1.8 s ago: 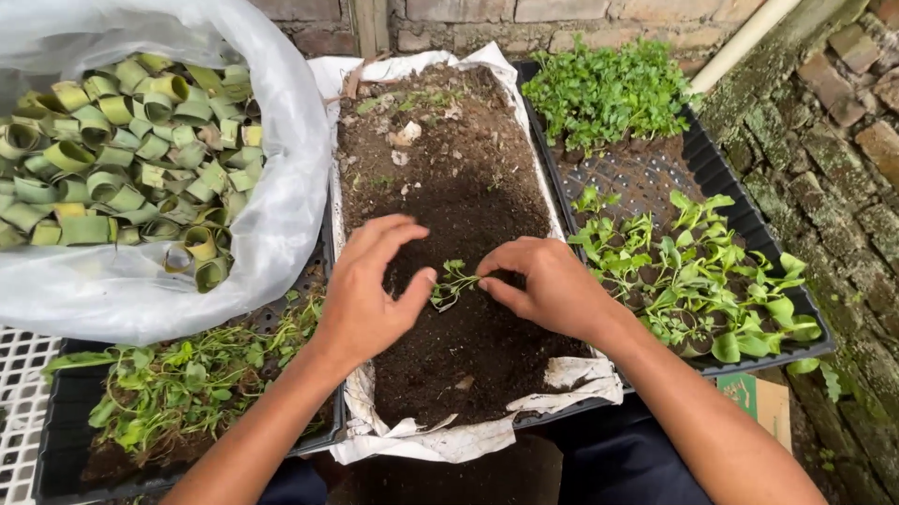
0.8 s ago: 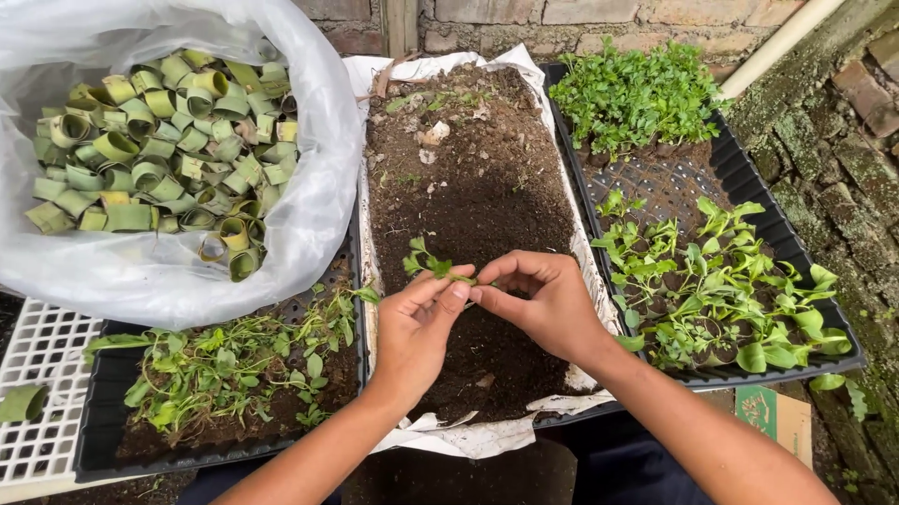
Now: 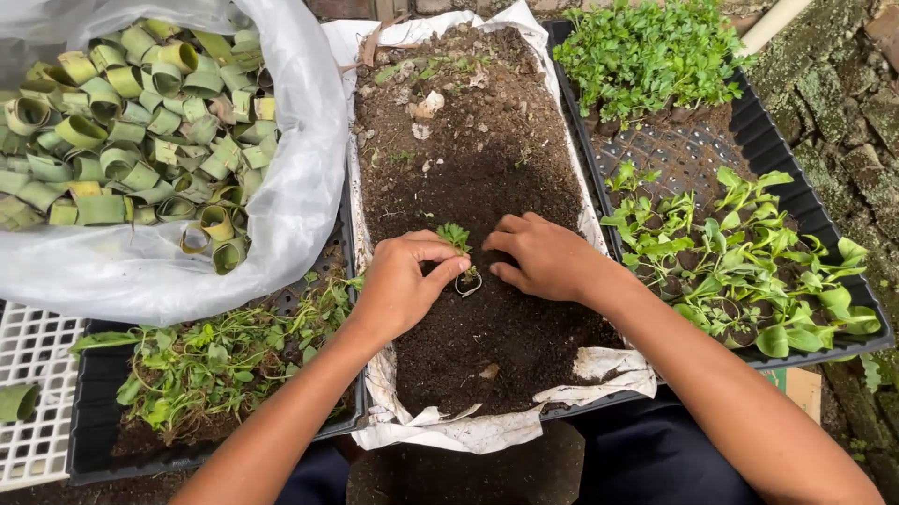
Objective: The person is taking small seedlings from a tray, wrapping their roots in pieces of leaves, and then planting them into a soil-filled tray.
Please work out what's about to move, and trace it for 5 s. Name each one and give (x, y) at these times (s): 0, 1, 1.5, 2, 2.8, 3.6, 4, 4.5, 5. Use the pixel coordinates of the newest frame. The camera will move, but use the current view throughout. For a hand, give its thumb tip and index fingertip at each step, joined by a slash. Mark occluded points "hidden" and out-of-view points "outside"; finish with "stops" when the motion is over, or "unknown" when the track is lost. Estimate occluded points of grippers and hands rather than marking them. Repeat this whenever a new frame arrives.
small seedling with serrated leaves: (454, 238) (454, 240) (450, 241) (447, 243) (456, 245) (467, 245) (466, 249) (467, 250) (461, 246)
left hand: (462, 256)/(468, 259) (453, 263)/(461, 263) (457, 264)/(461, 264) (457, 263)/(463, 262) (462, 274)/(462, 258) (450, 275)/(465, 258) (450, 276)/(465, 261) (455, 273)/(464, 264) (456, 270)/(464, 263)
right hand: (494, 267)/(490, 252) (478, 288)/(465, 258) (470, 296)/(472, 258) (473, 342)/(482, 300) (491, 283)/(478, 258) (498, 285)/(480, 283) (503, 283)/(480, 275) (486, 315)/(491, 291) (483, 284)/(470, 269)

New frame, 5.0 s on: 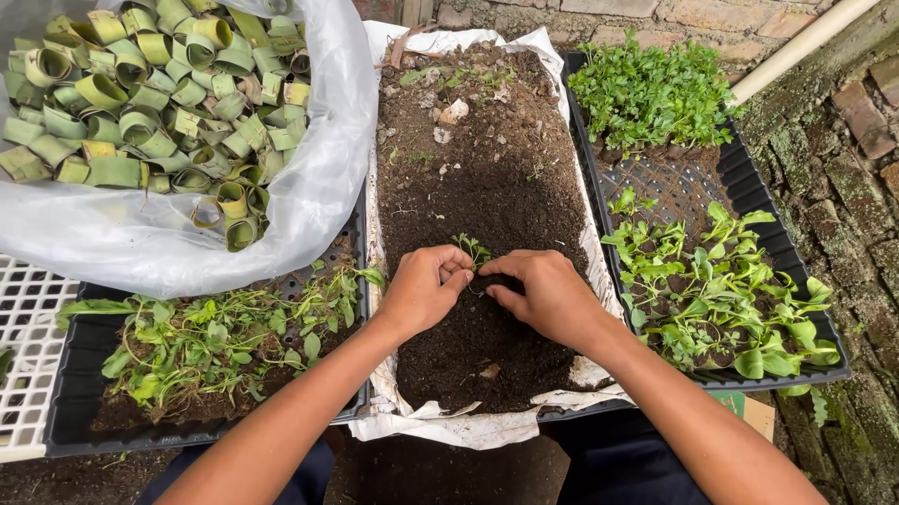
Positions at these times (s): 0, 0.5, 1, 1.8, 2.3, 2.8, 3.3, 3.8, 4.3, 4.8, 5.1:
small seedling with serrated leaves: (472, 251) (477, 253) (472, 249) (463, 250) (481, 268) (658, 202) hidden hidden hidden hidden hidden
rolled leaf ring pot: (476, 282) (476, 282) (485, 277) (490, 281) (528, 265) (693, 188) hidden hidden hidden hidden hidden
left hand: (465, 274)/(473, 268) (463, 275)/(477, 272) (478, 285)/(479, 275) (467, 274)/(465, 267) (484, 283)/(489, 274) (470, 302)/(476, 289) (476, 304)/(481, 287) (479, 308)/(490, 277) (178, 71)/(193, 53) (127, 54)/(120, 68) (66, 67)/(57, 47)
right hand: (493, 287)/(481, 272) (489, 296)/(494, 283) (484, 286)/(485, 278) (483, 295)/(477, 260) (516, 284)/(512, 250) (684, 209)/(670, 185) (683, 224)/(661, 213) (514, 296)/(509, 294) (538, 296)/(533, 287) (535, 300)/(526, 283) (530, 310)/(518, 292)

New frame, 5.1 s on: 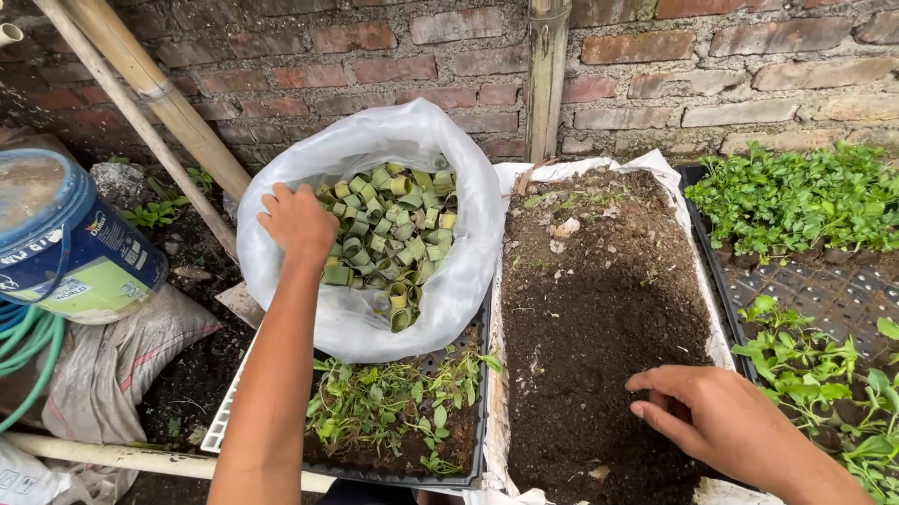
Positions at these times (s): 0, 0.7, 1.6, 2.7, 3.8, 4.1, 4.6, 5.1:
rolled leaf ring pot: hidden hidden (575, 374) (572, 414) (580, 407) stops
thin green sprig: hidden hidden hidden hidden (450, 341) (466, 364) (528, 341) (570, 352)
left hand: (321, 215)/(319, 205) (404, 214)/(418, 217) (505, 345)/(518, 338) (411, 391)/(409, 390) (397, 365)/(399, 336) (434, 374)/(441, 333) (464, 327)/(463, 301) (432, 389)/(435, 383)
right hand: (637, 408)/(627, 390) (618, 398)/(607, 372) (571, 392)/(564, 359) (573, 424)/(560, 387) (478, 348)/(466, 347) (487, 365)/(477, 364) (556, 347)/(549, 346) (593, 358)/(594, 351)

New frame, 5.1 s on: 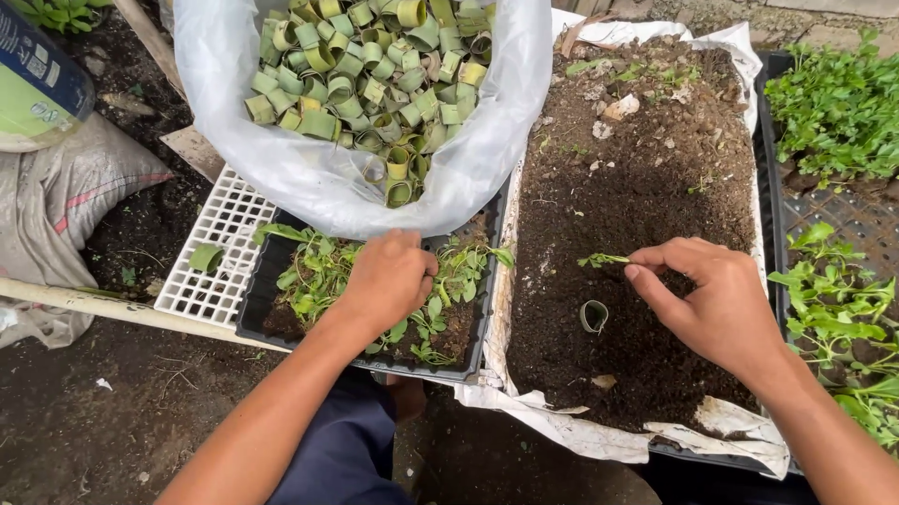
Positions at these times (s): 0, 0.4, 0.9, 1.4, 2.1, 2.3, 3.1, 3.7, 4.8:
thin green sprig: (604, 260) (569, 290) (419, 249) (438, 232) (400, 268) hidden hidden hidden hidden
seedling with oval leaves: hidden (403, 245) (391, 254) (313, 183) (357, 186) (359, 184) (405, 222) (365, 210) (611, 274)
left hand: (427, 278)/(431, 271) (384, 262)/(391, 257) (392, 273)/(408, 263) (295, 223)/(300, 211) (367, 210)/(371, 197) (364, 204)/(368, 190) (429, 273)/(440, 259) (404, 231)/(400, 227) (608, 296)/(619, 301)
right hand: (633, 270)/(633, 261) (595, 302)/(591, 295) (418, 271)/(398, 255) (442, 230)/(433, 223) (410, 267)/(393, 265) (430, 283)/(413, 272) (399, 218)/(377, 178) (410, 243)/(400, 237) (630, 287)/(596, 258)

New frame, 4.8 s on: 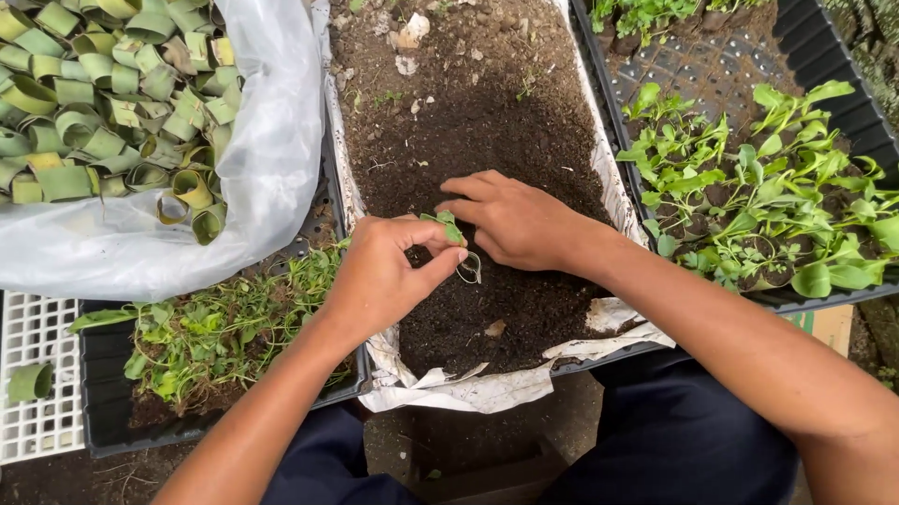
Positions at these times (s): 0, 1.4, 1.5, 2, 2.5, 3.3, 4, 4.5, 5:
seedling with oval leaves: (447, 227) (427, 221) stops
left hand: (452, 251)/(465, 252) (432, 247)/(440, 239) (432, 245)/(438, 237) (436, 240)/(440, 233) (430, 242)/(437, 238) (433, 243)/(438, 241) stops
right hand: (488, 223)/(448, 207) (488, 246)/(475, 210) (492, 272)/(485, 234) (448, 340)/(455, 296) (455, 260)/(440, 239) (490, 274)/(451, 249) (508, 249)/(495, 225) (485, 301)/(487, 285) (470, 248)/(449, 221)

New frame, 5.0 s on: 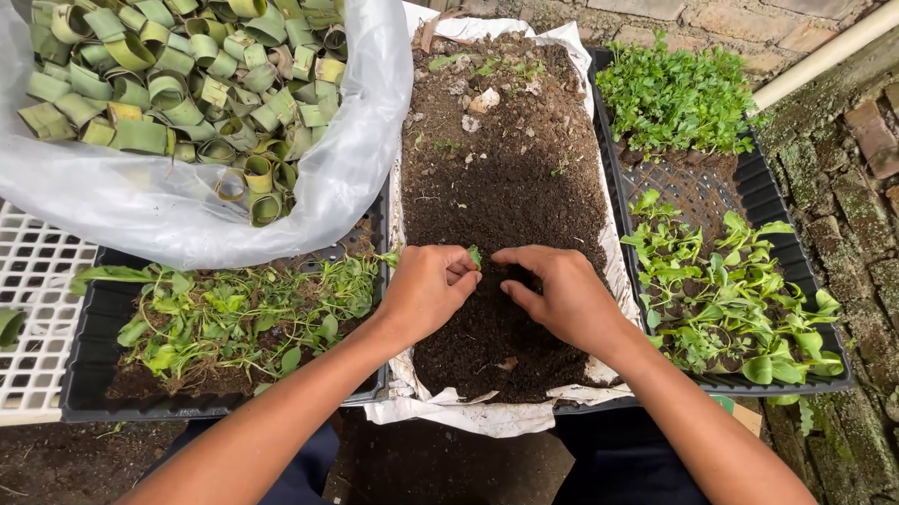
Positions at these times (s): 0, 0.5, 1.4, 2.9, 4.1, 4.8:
rolled leaf ring pot: (482, 283) (482, 283) (483, 292) (481, 257) (497, 272) (492, 271)
seedling with oval leaves: (473, 258) (476, 260) (479, 258) (473, 220) (496, 242) (491, 241)
left hand: (475, 276)/(479, 272) (477, 276)/(480, 274) (484, 276)/(487, 274) (483, 278)/(482, 242) (507, 272)/(499, 253) (488, 275)/(493, 251)
right hand: (509, 282)/(494, 256) (495, 304)/(489, 276) (487, 288)/(474, 275) (495, 343)/(477, 331) (504, 266)/(500, 256) (496, 268)/(492, 256)

